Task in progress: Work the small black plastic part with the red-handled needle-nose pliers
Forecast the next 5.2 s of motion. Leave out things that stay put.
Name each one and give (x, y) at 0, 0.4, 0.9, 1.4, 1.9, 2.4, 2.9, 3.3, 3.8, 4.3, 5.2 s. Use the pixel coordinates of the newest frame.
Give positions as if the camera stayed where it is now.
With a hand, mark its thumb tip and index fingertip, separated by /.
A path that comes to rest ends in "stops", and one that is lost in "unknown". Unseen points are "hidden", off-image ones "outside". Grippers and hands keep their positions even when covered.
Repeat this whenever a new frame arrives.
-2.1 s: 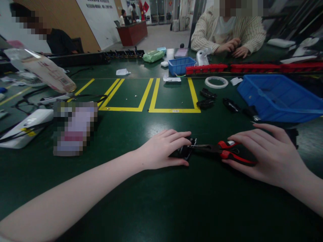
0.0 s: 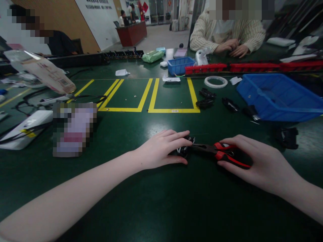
red-handled needle-nose pliers: (220, 151) (220, 152) (220, 152) (220, 154) (222, 158) (219, 156) (217, 154) (223, 153) (226, 140) (224, 138) (227, 134)
small black plastic part: (183, 149) (183, 149) (182, 149) (181, 151) (181, 156) (182, 156) (180, 155) (179, 154) (181, 151) stops
left hand: (186, 164)/(190, 146) (185, 164)/(189, 147) (187, 165)/(193, 135) (187, 171)/(193, 132) (190, 178)/(192, 139) (187, 177)/(190, 141) (188, 177)/(189, 142) (187, 173)/(190, 140) (186, 171)/(193, 134) (176, 164)/(191, 133) (170, 142)/(181, 126)

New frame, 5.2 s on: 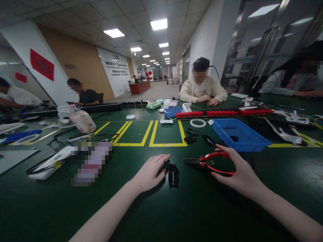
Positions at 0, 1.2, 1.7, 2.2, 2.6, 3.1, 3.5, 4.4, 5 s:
red-handled needle-nose pliers: (203, 161) (202, 167) (203, 176) (201, 176) (200, 177) (202, 176) (201, 177) stops
small black plastic part: (173, 175) (171, 175) (172, 178) (171, 178) (174, 179) (174, 177) (173, 180) stops
left hand: (164, 170)/(172, 157) (173, 182)/(173, 171) (172, 184)/(176, 170) (173, 185)/(176, 170) (181, 191)/(176, 170) (178, 185)/(176, 173) (179, 189)/(177, 178) (176, 192)/(178, 180) (175, 193)/(178, 181)
right hand: (213, 170)/(215, 146) (207, 175)/(210, 164) (212, 187)/(209, 166) (210, 189)/(207, 168) (211, 191)/(206, 168) (212, 187)/(209, 166) stops

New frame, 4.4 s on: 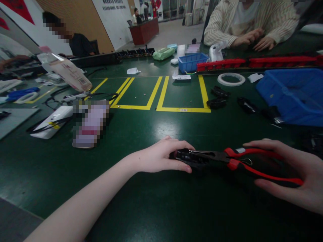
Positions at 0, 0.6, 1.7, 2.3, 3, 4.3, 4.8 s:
left hand: (193, 173)/(196, 157) (192, 174)/(196, 159) (195, 167)/(196, 156) (195, 167)/(197, 152) (192, 150)/(197, 152) (193, 157)/(199, 153) (194, 161)/(200, 151)
right hand: (251, 177)/(246, 146) (251, 177)/(245, 146) (251, 180)/(249, 148) (252, 174)/(247, 146) (249, 181)/(251, 150) (251, 185)/(254, 150) (252, 185)/(254, 151)

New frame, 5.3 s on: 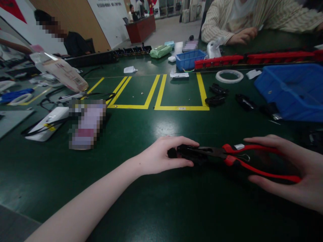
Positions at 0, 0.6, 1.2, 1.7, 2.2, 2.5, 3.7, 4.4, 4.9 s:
red-handled needle-nose pliers: (230, 155) (234, 151) (234, 153) (233, 155) (232, 157) (234, 156) (230, 141) (228, 138) (236, 147)
left hand: (194, 165)/(200, 146) (192, 162)/(202, 139) (194, 164)/(198, 145) (197, 172)/(200, 150) (197, 171)/(201, 150) (197, 173)/(201, 152) (189, 160)/(188, 152) (189, 168)/(193, 145) (186, 161)/(191, 145)
right hand: (246, 173)/(246, 142) (249, 168)/(247, 140) (252, 174)/(249, 142) unknown

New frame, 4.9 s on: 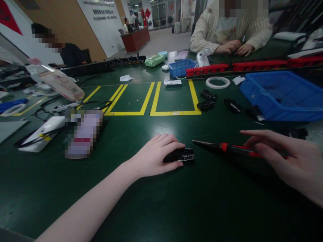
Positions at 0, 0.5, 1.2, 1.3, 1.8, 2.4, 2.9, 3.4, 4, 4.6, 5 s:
red-handled needle-nose pliers: (226, 148) (236, 153) (229, 147) (229, 147) (233, 152) (227, 167) (231, 163) (231, 166) (232, 165) (233, 169) (233, 169)
small black plastic part: (180, 155) (180, 156) (178, 156) (178, 155) (179, 160) (187, 166) (189, 166) (189, 166) (189, 167) (191, 172) (192, 171)
left hand: (182, 164)/(186, 148) (181, 164)/(186, 148) (181, 165)/(183, 150) (180, 164)/(182, 150) (184, 171)/(183, 158) (200, 180)/(190, 163) (201, 180)/(191, 162) (200, 179)/(192, 161) (200, 181)/(192, 162) (201, 188)/(196, 166) (200, 187)/(196, 165)
right hand: (254, 143)/(241, 135) (276, 122)/(252, 133) (237, 153)/(232, 130) (233, 159)/(228, 131) (234, 159)/(231, 142) (224, 180)/(219, 152) (228, 175)/(224, 152) (228, 178)/(226, 156) stops

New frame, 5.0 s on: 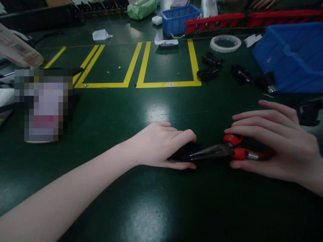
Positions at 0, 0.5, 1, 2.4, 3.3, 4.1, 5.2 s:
red-handled needle-nose pliers: (235, 149) (234, 148) (236, 147) (233, 148) (232, 146) (231, 144) (226, 139)
small black plastic part: (186, 152) (185, 150) (185, 152) (185, 151) (185, 149) (186, 149) (184, 145)
left hand: (195, 169)/(191, 145) (195, 166)/(192, 144) (196, 168)/(190, 146) (194, 166)/(189, 145) (194, 164)/(190, 144) (195, 166)/(190, 144) (192, 161)/(187, 141)
right hand: (228, 158)/(228, 132) (228, 159)/(229, 135) (229, 156)/(230, 135) (227, 159)/(226, 137) (227, 160)/(226, 135) (228, 154)/(225, 135) (222, 148)/(223, 132)

